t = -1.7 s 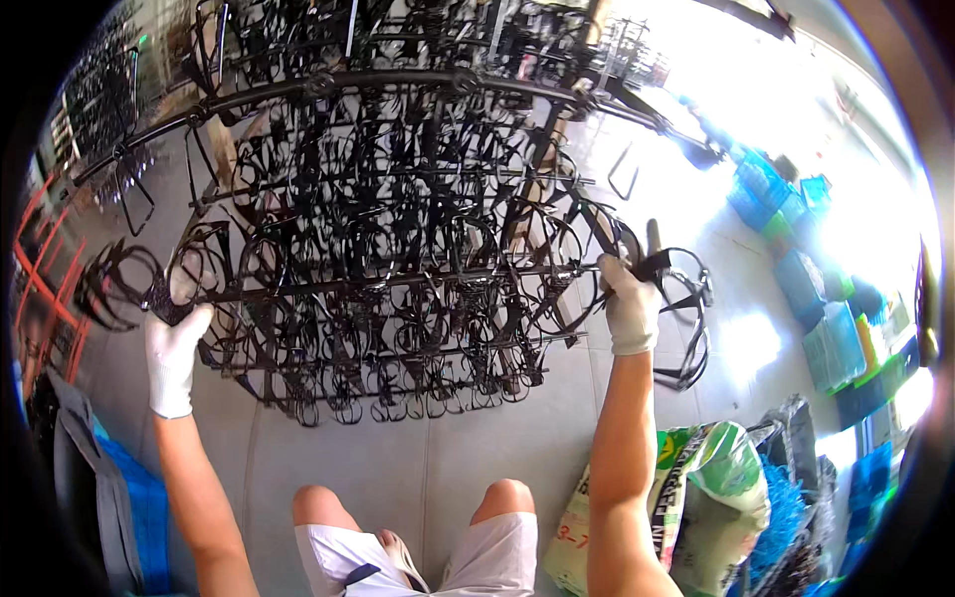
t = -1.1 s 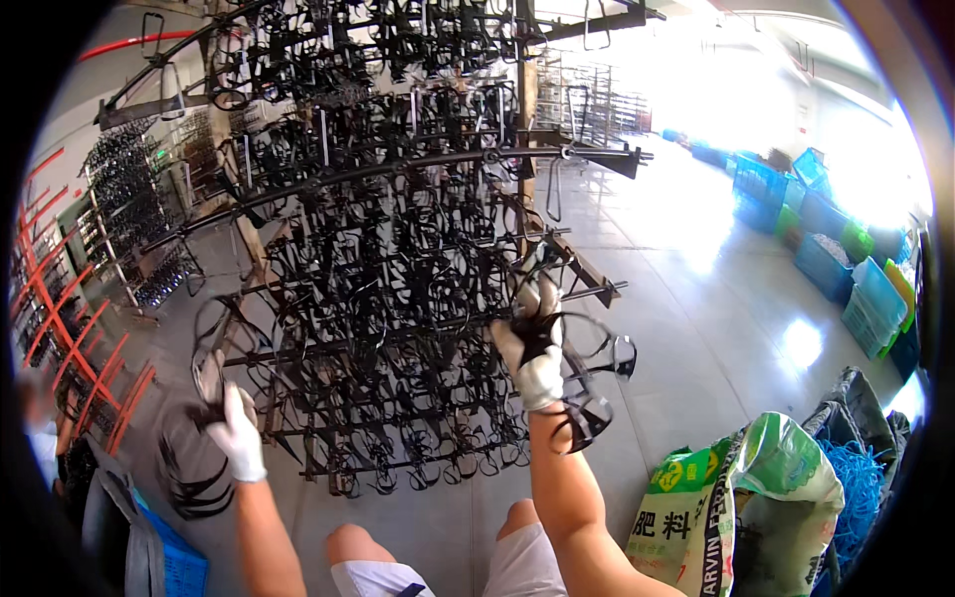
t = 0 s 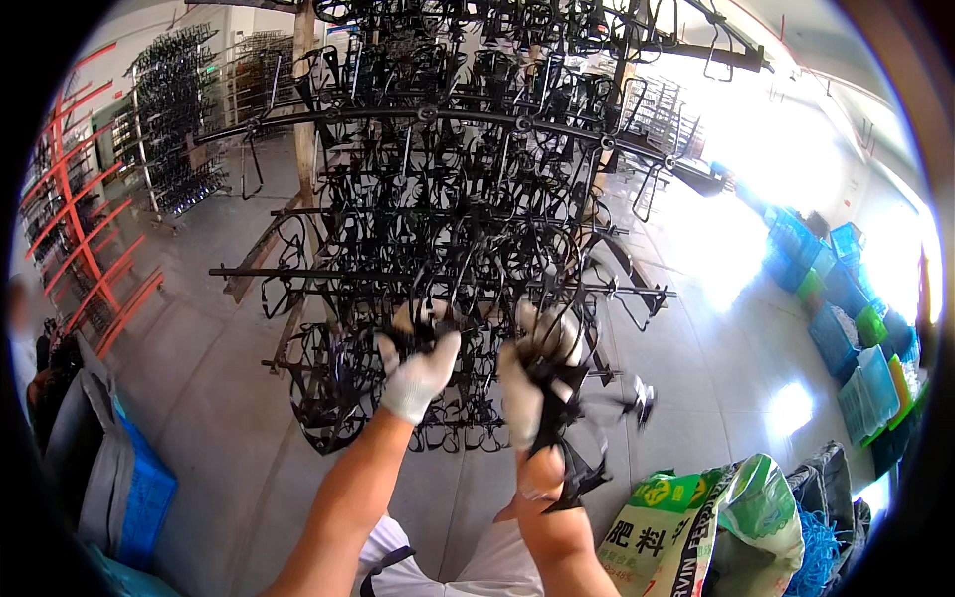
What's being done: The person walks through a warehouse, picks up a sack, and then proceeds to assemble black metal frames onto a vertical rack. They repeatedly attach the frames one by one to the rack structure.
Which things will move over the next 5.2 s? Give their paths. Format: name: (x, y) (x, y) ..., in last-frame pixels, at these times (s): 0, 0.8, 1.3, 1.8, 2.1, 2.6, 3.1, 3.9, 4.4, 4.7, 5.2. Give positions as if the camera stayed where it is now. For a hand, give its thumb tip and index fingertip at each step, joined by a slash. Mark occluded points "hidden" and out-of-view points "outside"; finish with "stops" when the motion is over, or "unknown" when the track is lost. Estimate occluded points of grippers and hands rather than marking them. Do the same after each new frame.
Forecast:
bunch of black eyeglass frames: (343, 376) (630, 484) hidden hidden hidden hidden hidden hidden hidden hidden hidden
bunch of black eyeglass frames: (579, 418) (704, 524) (730, 582) hidden hidden hidden hidden hidden hidden hidden hidden
bunch of black eyeglass frames: hidden hidden hidden hidden (260, 252) (250, 279) (294, 341) (345, 415) (263, 446) (248, 399) (253, 413)
bunch of black eyeglass frames: hidden hidden hidden hidden (614, 258) (632, 326) (566, 334) (554, 353) (622, 445) (617, 399) (585, 436)
left hand: (451, 335)/(441, 317) (675, 542)/(668, 531) unknown
right hand: (499, 340)/(516, 319) (683, 539)/(688, 531) (713, 563)/(712, 563) (622, 385)/(661, 336) (607, 278)/(626, 245) (610, 340)/(643, 303) (539, 346)/(576, 299) (485, 390)/(495, 368) (577, 403)/(631, 379) (560, 386)/(586, 347) (534, 409)/(561, 370)

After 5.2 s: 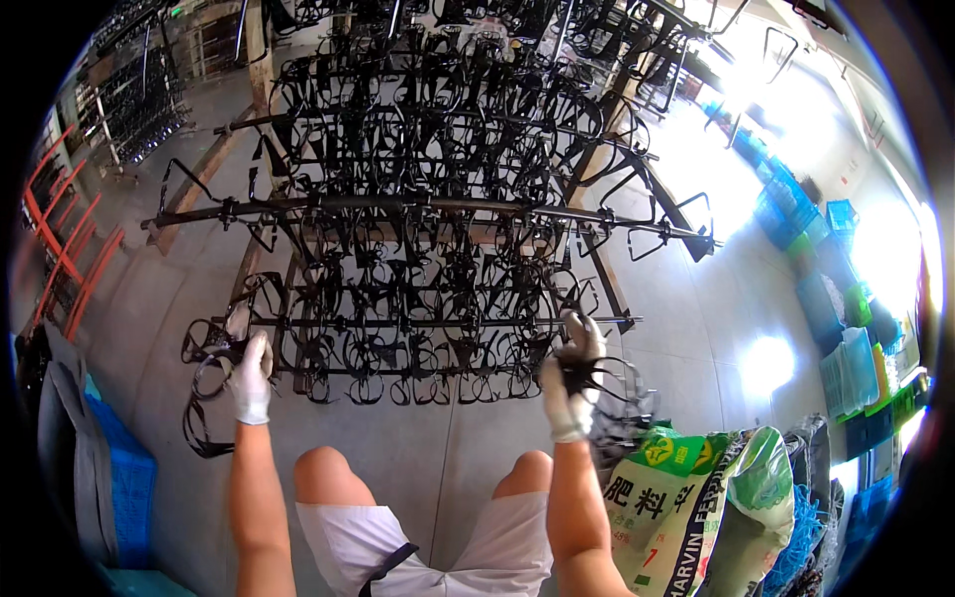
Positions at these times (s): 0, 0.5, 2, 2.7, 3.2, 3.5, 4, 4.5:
bunch of black eyeglass frames: (213, 381) (265, 391) (458, 471) hidden hidden hidden hidden hidden
bunch of black eyeglass frames: (609, 400) (590, 393) (536, 486) (734, 518) hidden hidden hidden hidden
bunch of black eyeglass frames: hidden hidden hidden hidden (276, 329) (279, 300) (267, 334) (292, 336)
bunch of black eyeglass frames: hidden hidden hidden hidden (597, 329) (602, 304) (577, 337) (581, 311)
left hand: (257, 339)/(258, 329) (331, 352)/(323, 328) (512, 515)/(517, 500) (211, 356)/(202, 354) (229, 336)/(260, 318) (290, 339)/(276, 288) (281, 350)/(255, 319) (308, 360)/(309, 335)
right hand: (549, 362)/(584, 317) (527, 360)/(555, 325) (492, 531)/(488, 504) (734, 517)/(748, 515) (583, 389)/(607, 355) (593, 321)/(600, 301) (539, 359)/(558, 318) (558, 333)/(555, 311)

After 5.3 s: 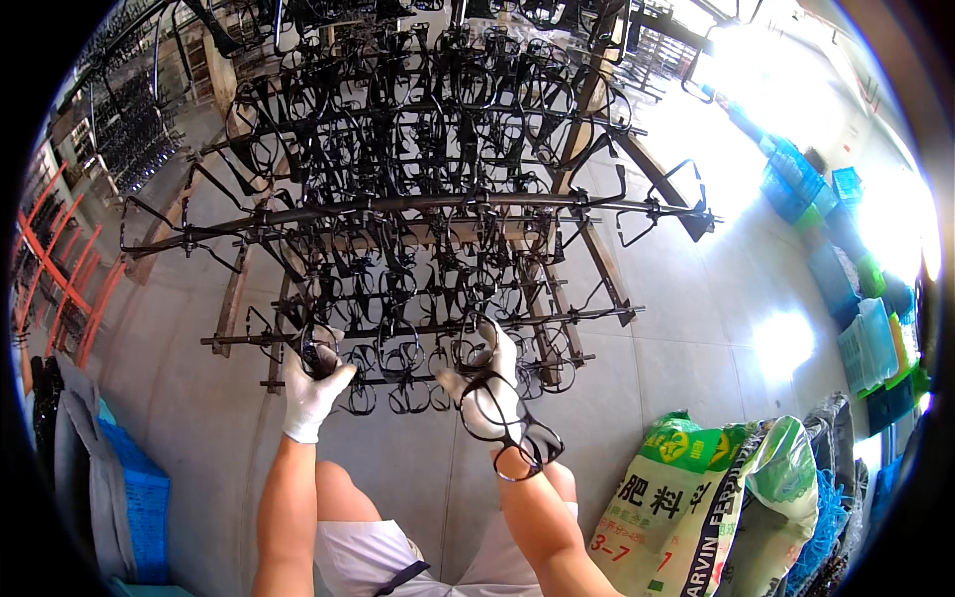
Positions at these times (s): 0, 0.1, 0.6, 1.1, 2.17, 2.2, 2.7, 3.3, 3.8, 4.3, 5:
bunch of black eyeglass frames: (318, 352) (315, 348) (327, 347) (320, 442) (274, 416) (273, 417) (318, 392) (314, 410) (367, 385) (365, 386) (368, 395)
bunch of black eyeglass frames: (507, 422) (494, 397) (436, 420) (491, 476) (608, 392) (609, 393) (560, 408) (529, 453) (499, 428) (491, 410) (516, 415)
left hand: (350, 365)/(334, 338) (346, 368)/(329, 341) (353, 357)/(341, 342) (358, 510)/(350, 504) (310, 404)/(306, 387) (310, 407)/(306, 389) (369, 414)/(361, 400) (359, 413)/(355, 395) (428, 403)/(410, 381) (429, 394)/(417, 379) (426, 403)/(417, 387)
right hand: (456, 366)/(494, 325) (439, 353)/(458, 321) (379, 365)/(403, 328) (407, 508)/(384, 493) (559, 362)/(579, 344) (561, 362)/(580, 345) (513, 377)/(539, 353) (528, 408)/(530, 392) (446, 403)/(489, 372) (432, 396)/(448, 378) (458, 392)/(473, 371)

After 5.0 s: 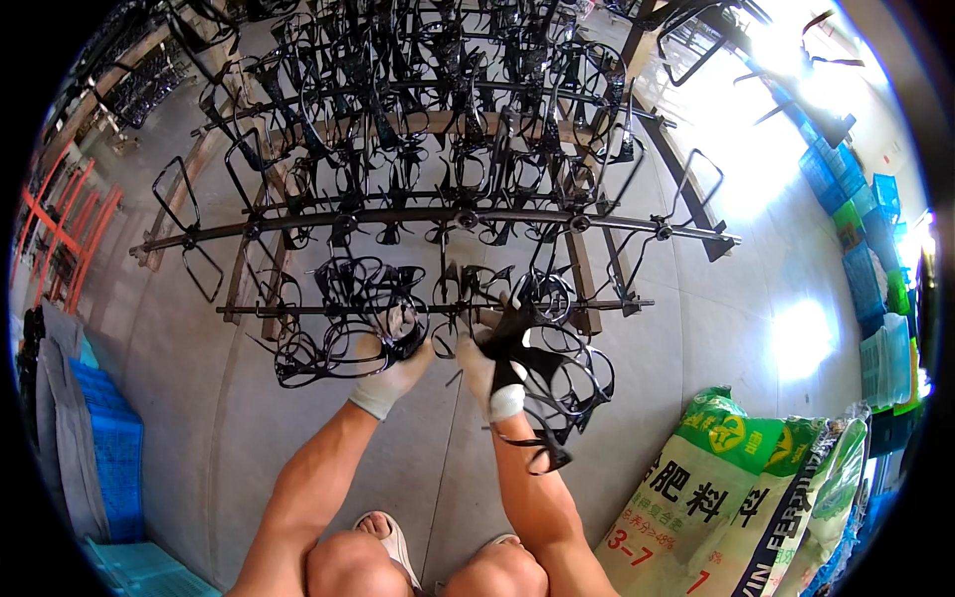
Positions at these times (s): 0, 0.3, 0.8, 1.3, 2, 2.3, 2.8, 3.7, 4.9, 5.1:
bunch of black eyeglass frames: (346, 328) (336, 388) (372, 444) hidden hidden hidden hidden hidden hidden hidden
bunch of black eyeglass frames: (545, 370) (548, 400) (592, 487) (882, 461) hidden hidden hidden hidden hidden hidden
single black eyeglass frame: hidden hidden hidden (650, 442) (650, 442) (719, 503) hidden hidden hidden hidden
bunch of black eyeglass frames: hidden hidden hidden hidden hidden hidden (258, 310) (271, 355) (266, 381) (298, 440)
bunch of black eyeglass frames: hidden hidden hidden hidden hidden hidden hidden (548, 298) (415, 368) (462, 430)
left hand: (423, 343)/(412, 320) (414, 405)/(411, 389) (471, 515)/(478, 495) outside (238, 313)/(249, 313) (199, 322)/(221, 305) (259, 335)/(249, 304) (331, 345)/(311, 306) (326, 361)/(319, 334) (370, 456)/(372, 430)
right hand: (468, 331)/(492, 303) (484, 406)/(498, 389) (492, 490)/(496, 450) (845, 519)/(841, 498) (590, 483)/(611, 470) (705, 528)/(709, 516) (624, 407)/(660, 364) (523, 320)/(521, 306) (371, 394)/(378, 357) (424, 472)/(419, 467)

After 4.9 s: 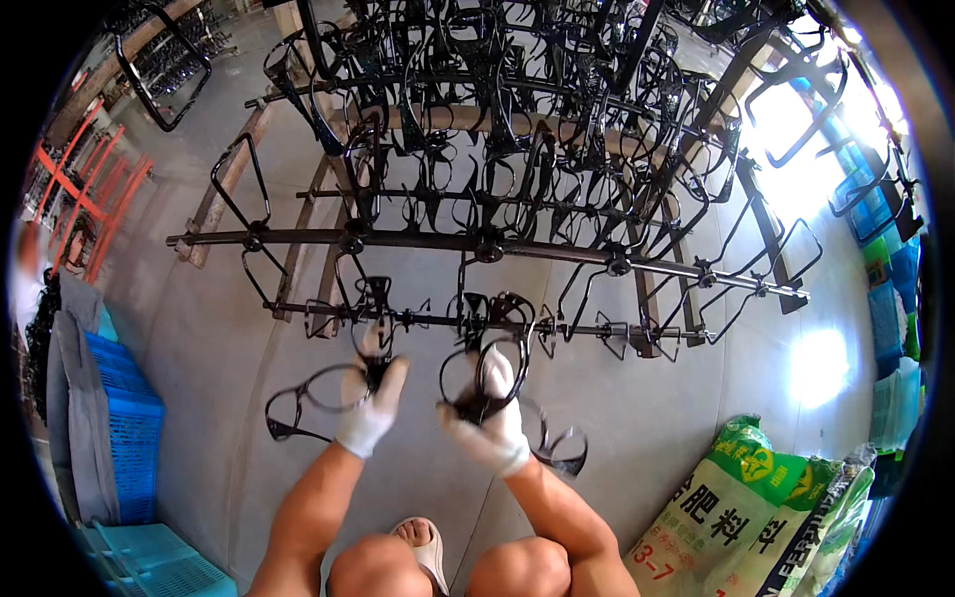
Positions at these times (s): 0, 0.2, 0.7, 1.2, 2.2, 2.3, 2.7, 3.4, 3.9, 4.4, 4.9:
bunch of black eyeglass frames: (328, 391) (364, 458) hidden hidden hidden hidden hidden hidden hidden hidden hidden
bunch of black eyeglass frames: (500, 391) (541, 456) hidden hidden hidden hidden hidden hidden hidden hidden hidden
bundle of black metal rods with clips: (485, 246) (485, 246) (485, 246) (485, 246) (583, 25) outside hidden hidden hidden hidden hidden
left hand: (399, 375)/(392, 343) (440, 477)/(446, 451) outside/(698, 580) (276, 331)/(301, 338) unknown
right hand: (449, 415)/(461, 377) (498, 495)/(495, 492) unknown

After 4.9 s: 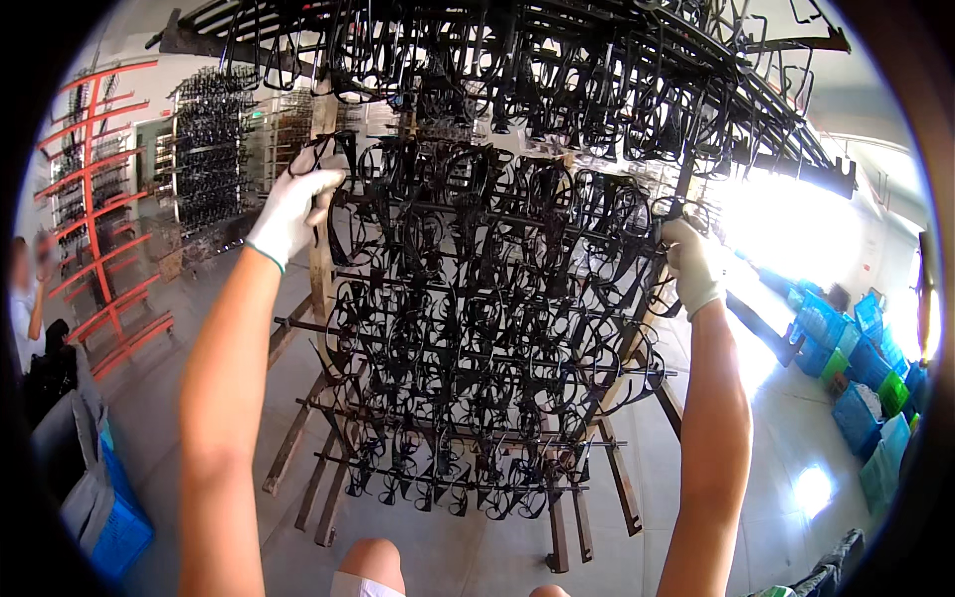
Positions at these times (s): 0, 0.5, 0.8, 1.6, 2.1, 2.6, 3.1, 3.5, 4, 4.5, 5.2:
bunch of black eyeglass frames: (325, 161) (301, 208) (323, 252) (381, 223) (431, 335) (275, 401) (279, 368) (322, 409) (327, 380) (416, 423) (534, 572)
bunch of black eyeglass frames: (668, 239) (631, 223) (644, 227) (639, 247) (617, 429) (681, 454) (690, 402) (639, 410) (572, 419) (606, 416) outside
left hand: (335, 177)/(335, 170) (362, 219)/(342, 182) (404, 208)/(390, 167) (487, 232)/(453, 180) (472, 324)/(461, 273) (346, 361)/(312, 316) (343, 351)/(329, 326) (388, 369)/(371, 336) (403, 366)/(396, 344) (485, 386)/(473, 361) outside
right hand: (671, 229)/(675, 229) (609, 242)/(625, 209) (626, 247)/(632, 226) (544, 224)/(540, 215) (508, 427)/(511, 391) (640, 405)/(692, 378) (642, 368)/(664, 350) (586, 370)/(618, 337) (510, 382)/(554, 346) (527, 388)/(546, 352) outside

